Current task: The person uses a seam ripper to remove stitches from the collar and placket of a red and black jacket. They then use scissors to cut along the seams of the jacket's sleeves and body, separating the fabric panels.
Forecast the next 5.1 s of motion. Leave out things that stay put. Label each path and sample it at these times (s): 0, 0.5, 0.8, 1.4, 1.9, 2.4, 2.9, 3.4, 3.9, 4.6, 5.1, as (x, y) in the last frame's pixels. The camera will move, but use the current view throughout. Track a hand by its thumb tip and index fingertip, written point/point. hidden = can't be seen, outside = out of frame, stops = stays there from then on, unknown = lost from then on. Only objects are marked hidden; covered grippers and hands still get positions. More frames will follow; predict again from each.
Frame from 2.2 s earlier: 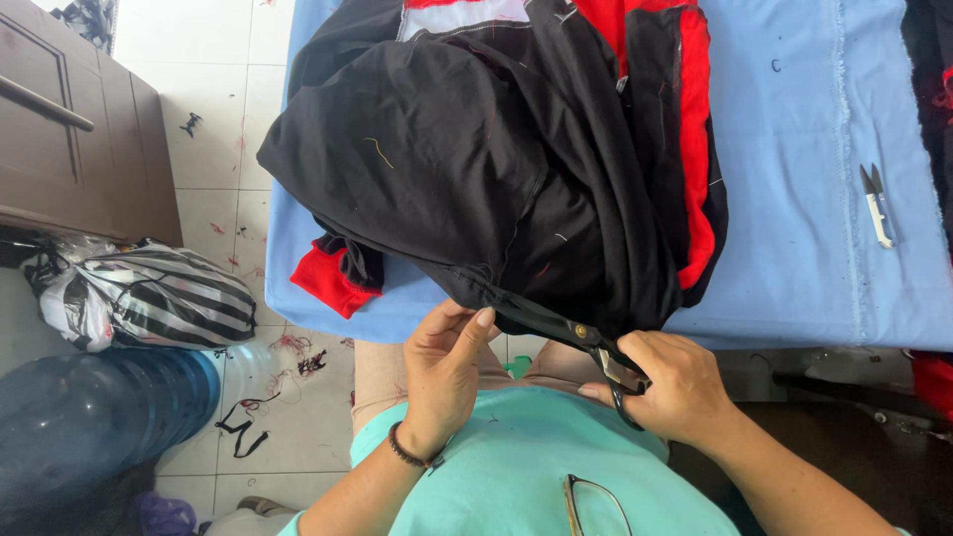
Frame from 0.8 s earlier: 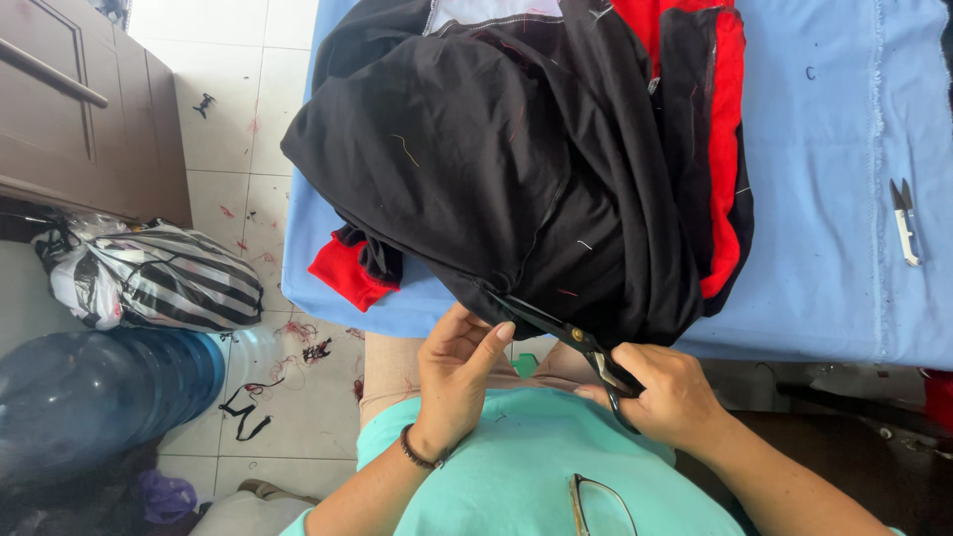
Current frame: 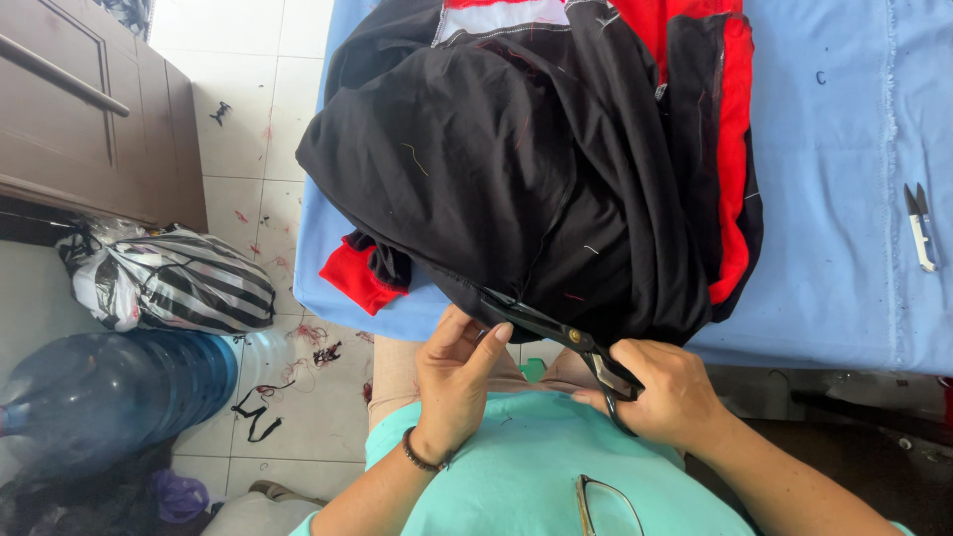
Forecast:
red and black jacket: (548, 164) (549, 163) (545, 165) (541, 165) (542, 163) (542, 166) (547, 181) (551, 178) (565, 155) (560, 140) (563, 138)
large black tailor's scissors: (578, 339) (575, 337) (569, 332) (556, 331) (555, 329) (578, 332) (628, 362) (623, 351) (573, 305) (692, 240) (569, 206)
left hand: (505, 328)/(500, 301) (507, 328)/(500, 302) (507, 331)/(499, 310) (486, 323)/(482, 295) (488, 324)/(481, 295) (471, 323)/(473, 290) (467, 312)/(474, 319) (465, 315)/(472, 309) (504, 315)/(439, 256) (482, 242)/(474, 255) (511, 279)/(488, 242)
right hand: (575, 398)/(628, 376) (571, 394)/(625, 375) (568, 388)/(620, 372) (553, 388)/(606, 366) (554, 382)/(602, 360) (575, 396)/(622, 369) (647, 379)/(680, 386) (657, 368)/(678, 373) (557, 337)/(592, 325) (661, 307)/(711, 296) (539, 282)/(561, 259)

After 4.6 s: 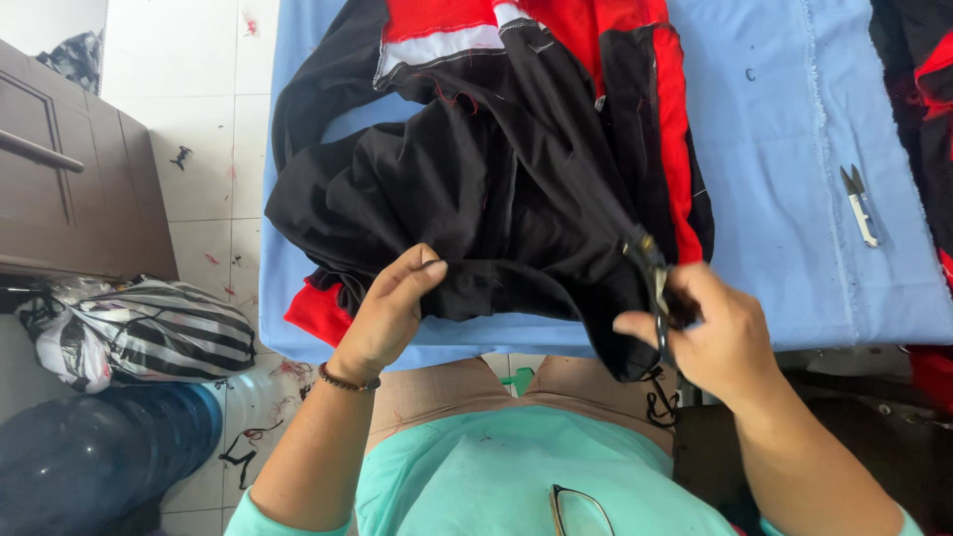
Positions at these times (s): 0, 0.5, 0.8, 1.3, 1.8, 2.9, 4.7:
red and black jacket: (506, 164) (507, 162) (496, 168) (500, 165) (500, 166) (499, 168) (669, 78)
large black tailor's scissors: (643, 247) (520, 228) (572, 203) (508, 235) (512, 209) (588, 299) outside
left hand: (442, 270)/(436, 283) (474, 303)/(447, 269) (474, 304)/(456, 263) (474, 303)/(474, 269) (490, 300)/(493, 292) (469, 286)/(472, 289) outside
right hand: (622, 315)/(667, 299) (500, 304)/(518, 280) (517, 283)/(546, 267) (496, 291)/(511, 281) (491, 285)/(515, 271) (604, 355)/(643, 332) outside

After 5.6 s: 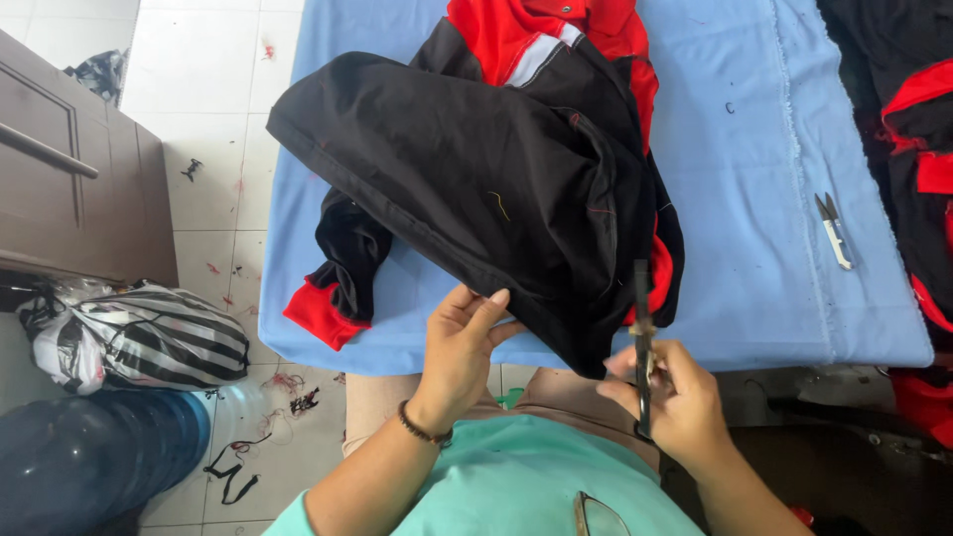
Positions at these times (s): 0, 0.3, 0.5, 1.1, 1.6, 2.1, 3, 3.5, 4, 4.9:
large black tailor's scissors: (642, 333) (617, 375) (617, 365) (612, 362) (597, 344) (589, 344) (575, 342) (568, 340) (563, 336) (557, 336)
left hand: (504, 296)/(510, 284) (513, 312)/(507, 310) (514, 314)/(508, 312) (515, 312)/(503, 317) (515, 318)/(502, 320) (520, 320)/(512, 294) (522, 324)/(508, 318) (509, 316)/(504, 304) (520, 327)/(505, 300) (509, 323)/(496, 296)
right hand: (605, 393)/(630, 373) (613, 442)/(660, 411) (614, 428)/(663, 410) (607, 417)/(662, 402) (593, 399)/(648, 386) (585, 399)/(640, 384) (568, 397)/(625, 381) (561, 394)/(619, 379) (561, 388)/(611, 377) (555, 389)/(602, 375)

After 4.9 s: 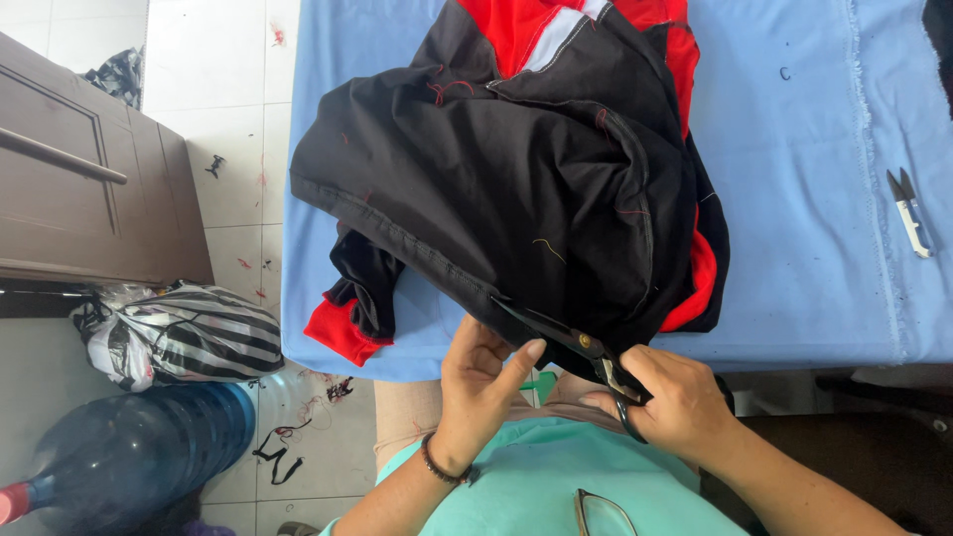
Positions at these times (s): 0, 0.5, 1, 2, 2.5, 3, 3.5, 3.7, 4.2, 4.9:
large black tailor's scissors: (587, 344) (584, 347) (580, 342) (574, 341) (574, 342) (560, 346) (551, 343) stops
left hand: (535, 344)/(520, 314) (518, 336)/(510, 316) (530, 342)/(515, 319) (508, 341)/(499, 310) (506, 339)/(498, 320) (465, 332)/(474, 324) (474, 347)/(468, 324) (467, 344)/(460, 318) (475, 344)/(470, 326) (469, 339)/(467, 320)
right hand: (586, 402)/(637, 386) (580, 406)/(636, 384) (576, 403)/(631, 381) (578, 397)/(628, 384) (575, 398)/(622, 381) (563, 405)/(615, 379) (554, 405)/(604, 376) (558, 399)/(604, 379) (557, 401)/(600, 378) (543, 412)/(601, 384)

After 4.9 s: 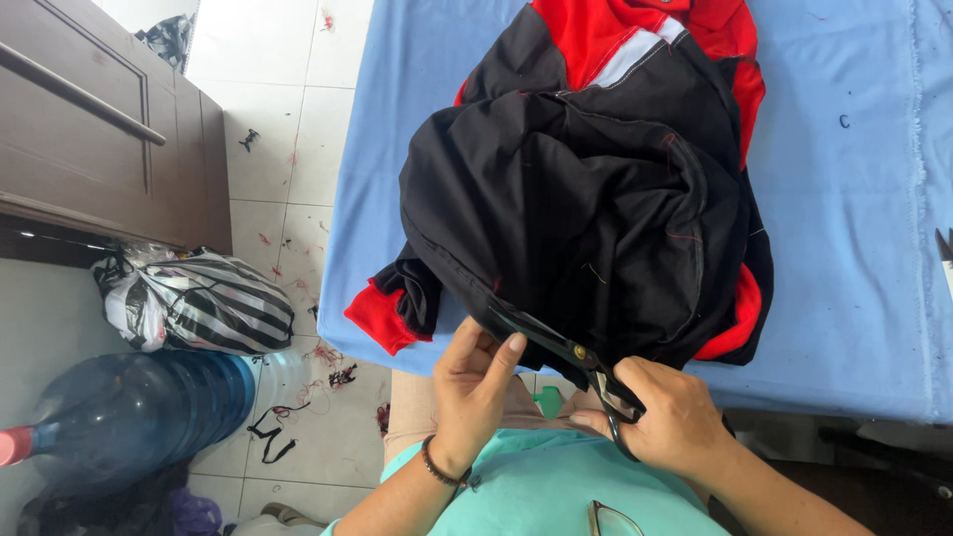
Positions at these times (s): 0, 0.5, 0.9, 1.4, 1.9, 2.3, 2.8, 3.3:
large black tailor's scissors: (582, 354) (582, 351) (584, 350) (586, 347) (586, 344) (588, 342) (587, 340) (630, 329)
left hand: (519, 337)/(518, 318) (541, 348)/(528, 322) (529, 335)/(527, 317) (543, 343)/(531, 313) (542, 336)/(535, 320) (542, 338)/(528, 300) (538, 327)/(538, 311) (472, 326)/(416, 288)
right hand: (573, 422)/(635, 401) (578, 416)/(632, 396) (574, 416)/(633, 398) (584, 408)/(631, 395) (585, 404)/(637, 393) (586, 400)/(635, 391) (576, 401)/(633, 392) (613, 402)/(647, 399)

